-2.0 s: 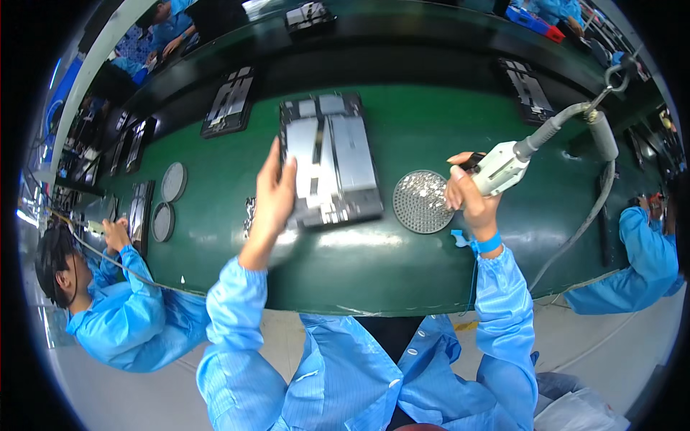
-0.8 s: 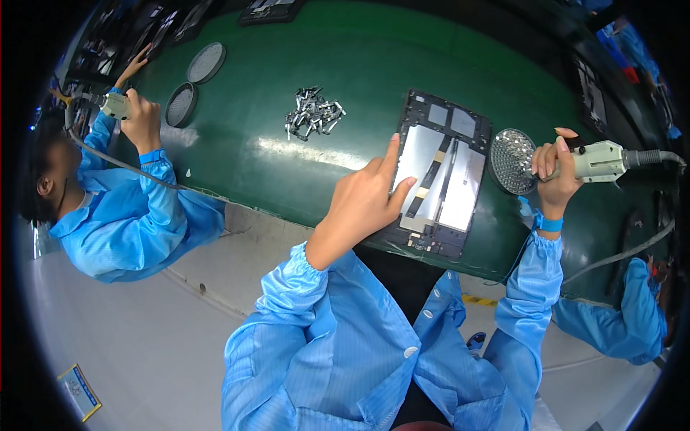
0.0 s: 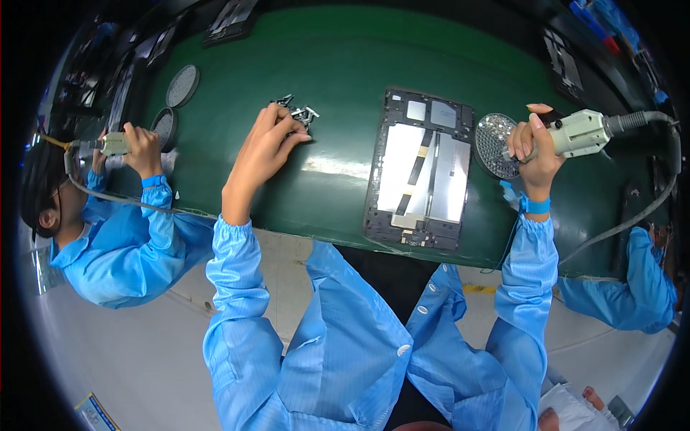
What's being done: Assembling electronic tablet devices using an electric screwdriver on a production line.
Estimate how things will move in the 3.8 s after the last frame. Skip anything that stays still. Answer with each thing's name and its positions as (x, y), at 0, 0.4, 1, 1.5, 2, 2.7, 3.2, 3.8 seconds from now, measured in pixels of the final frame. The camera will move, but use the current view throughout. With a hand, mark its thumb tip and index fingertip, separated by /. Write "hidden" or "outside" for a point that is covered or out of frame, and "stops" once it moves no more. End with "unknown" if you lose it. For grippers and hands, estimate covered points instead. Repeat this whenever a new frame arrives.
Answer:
pale green electric screwdriver: (576, 135) (577, 132) (578, 126) (555, 110) (483, 63) (474, 72) (470, 74) (467, 72)
open black tablet with silver panels: (420, 169) (420, 169) (420, 169) (430, 191) (441, 206) (439, 211) stops
small metal bracket: (305, 129) (376, 88) (399, 88) (396, 114) (415, 128) (418, 133) stops
left hand: (305, 140)/(303, 130) (366, 81)/(372, 74) (393, 87)/(392, 82) (390, 115)/(391, 110) (406, 130)/(406, 127) (410, 132)/(412, 128) stops
right hand: (536, 119)/(529, 106) (535, 117)/(528, 104) (533, 113)/(528, 100) (506, 98)/(504, 90) (423, 71)/(414, 70) (431, 77)/(412, 76) (432, 80)/(411, 79) (424, 78)/(420, 102)

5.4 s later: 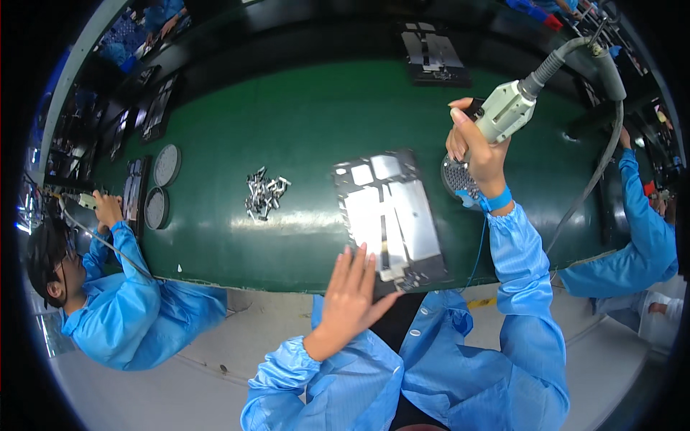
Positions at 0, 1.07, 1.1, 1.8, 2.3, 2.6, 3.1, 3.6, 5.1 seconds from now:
pale green electric screwdriver: (503, 113) (546, 146) (542, 145) (538, 141) (547, 138) (550, 139) (546, 139) (546, 139) (530, 139)
open black tablet with silver panels: (388, 223) (309, 73) stops
open black tablet with silver panels: (433, 55) (427, 52) (420, 52) (385, 76) (387, 216) stops
small metal bracket: hidden hidden hidden hidden hidden hidden (243, 194) (349, 142) (347, 147)
left hand: (395, 293)/(372, 255) (408, 58)/(378, 58) (413, 59)/(380, 60) (353, 68)/(348, 81) (359, 236)/(345, 224) (289, 227)/(279, 220) (238, 194)/(238, 190) (342, 140)/(345, 139) (340, 147)/(341, 150)
right hand: (458, 113)/(457, 106) (515, 132)/(515, 128) (512, 133)/(511, 128) (505, 133)/(507, 128) (513, 132)/(508, 122) (515, 132)/(509, 122) (510, 132)/(505, 120) (507, 136)/(503, 125) (494, 143)/(481, 131)

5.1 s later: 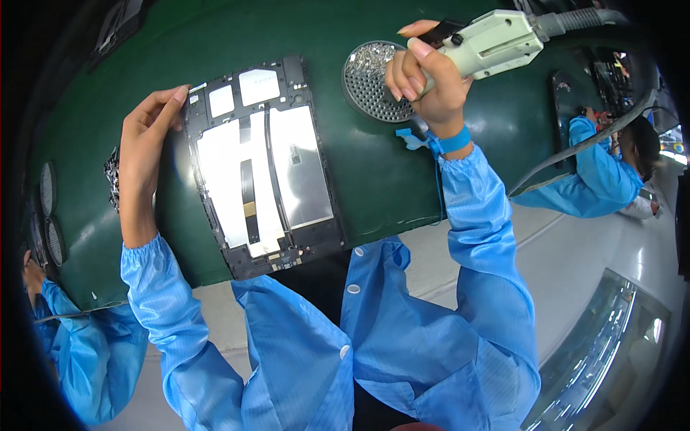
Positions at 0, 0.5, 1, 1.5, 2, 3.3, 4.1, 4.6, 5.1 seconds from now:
pale green electric screwdriver: (491, 46) (488, 45) outside (235, 19) (245, 25) (241, 37) (416, 17) (500, 62) (488, 52)
open black tablet with silver panels: (264, 169) (264, 169) (307, 207) (290, 209) (286, 207) (264, 214) (228, 56) outside outside
small metal bracket: (197, 88) (200, 88) (248, 117) (245, 119) (248, 120) hidden hidden hidden hidden
left hand: (185, 93)/(192, 95) (187, 95)/(196, 92) (228, 123)/(240, 114) (234, 122)/(245, 116) (237, 124)/(249, 119) (231, 175)/(218, 152) (235, 140)/(211, 98) (233, 13)/outside (243, 69)/(245, 57)
right hand: (425, 46)/(402, 29) (417, 41)/(400, 13) (236, 29)/(213, 27) (196, 63)/(180, 64) (210, 61)/(196, 60) (191, 85)/(195, 86) (341, 21)/(344, 10) (458, 45)/(455, 37) (433, 44)/(424, 37)

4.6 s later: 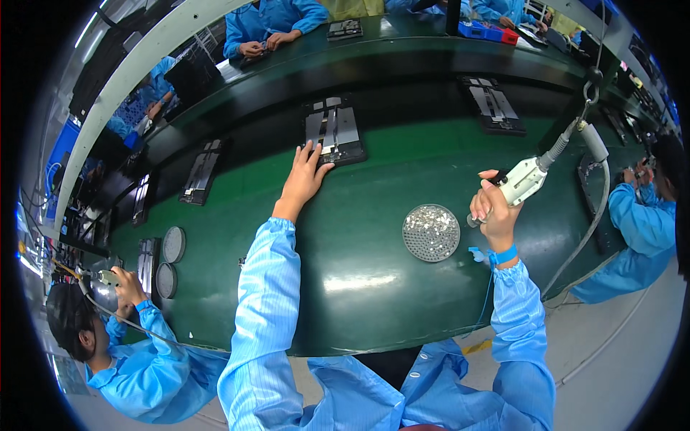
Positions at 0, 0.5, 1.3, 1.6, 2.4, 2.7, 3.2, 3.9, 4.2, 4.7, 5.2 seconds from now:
pale green electric screwdriver: (520, 183) (504, 182) (485, 194) (484, 196) (481, 194) (477, 191) (484, 191) (476, 196) (482, 194) (475, 199) (461, 203)
open black tablet with silver panels: (334, 131) (265, 145) stops
left hand: (332, 166)/(319, 146) (344, 218)/(346, 210) (346, 222)/(347, 218) unknown
right hand: (486, 182)/(483, 175) (464, 191)/(458, 186) (449, 200)/(437, 194) (448, 201)/(436, 195) (444, 199)/(436, 199) (437, 199)/(431, 194) (444, 197)/(438, 183) (438, 204)/(435, 192) (445, 201)/(442, 192) (437, 208)/(435, 198) (437, 210)/(438, 196)

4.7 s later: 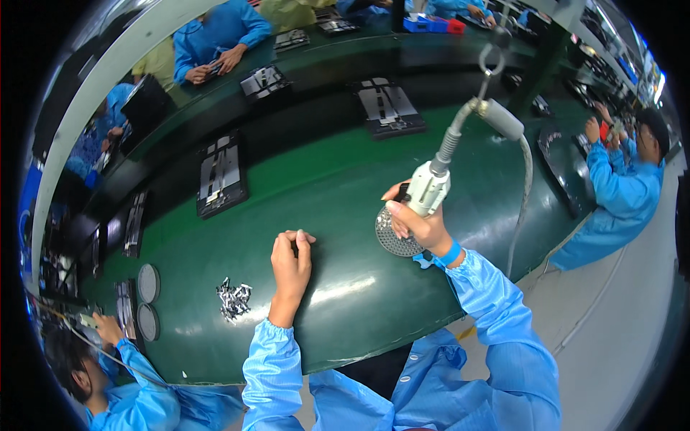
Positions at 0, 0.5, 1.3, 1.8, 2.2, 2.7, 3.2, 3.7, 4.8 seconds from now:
pale green electric screwdriver: (428, 189) (415, 196) (427, 195) (473, 173) (469, 170) (467, 174) (464, 173) (462, 174) (388, 186)
open black tablet with silver panels: (388, 108) (388, 108) (342, 108) (347, 262) (372, 293) (372, 293) (372, 293) (372, 293) (401, 303)
small metal bracket: hidden hidden hidden hidden hidden (244, 278) (228, 268) (318, 249) (352, 254)
left hand: (305, 235)/(305, 240) (354, 116)/(328, 118) (310, 105)/(306, 126) (330, 283)/(305, 272) (339, 320)/(315, 308) (242, 285)/(239, 275) (230, 276)/(230, 269) (314, 262)/(313, 249) (343, 259)/(347, 254)
right hand: (392, 205)/(389, 197) (391, 206)/(391, 193) (398, 208)/(398, 197) (439, 185)/(430, 180) (441, 179)/(428, 176) (436, 183)/(425, 179) (431, 185)/(422, 180) (427, 189)/(421, 184) (348, 211)/(343, 211)

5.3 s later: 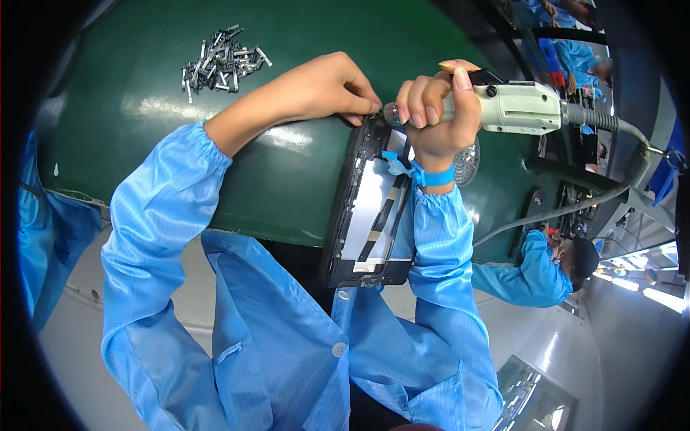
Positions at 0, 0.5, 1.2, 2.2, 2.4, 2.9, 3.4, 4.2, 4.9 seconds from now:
pale green electric screwdriver: (515, 108) (526, 121) (526, 108) (438, 110) (492, 162) (558, 175) (548, 181) (545, 178) (540, 173)
open black tablet with silver panels: (371, 203) (380, 208) (383, 209) (403, 218) (429, 204) (487, 46) (487, 21) (514, 71) (514, 71)
small metal bracket: (379, 112) (392, 118) (394, 117) hidden hidden hidden hidden hidden hidden
left hand: (375, 108)/(377, 108) (389, 114)/(389, 113) (390, 114)/(392, 114) (352, 286)/(368, 250) (343, 240)/(358, 201) (408, 47)/(413, 21) (423, 17)/outside (406, 94)/(404, 88) (408, 98)/(410, 89)
right hand: (465, 75)/(441, 61) (482, 87)/(456, 67) (475, 75)/(447, 91) (478, 57)/(467, 37) (544, 123)/(538, 115) (543, 153)/(539, 143) (530, 159)/(527, 153) (520, 154)/(515, 148) (513, 150)/(509, 144)

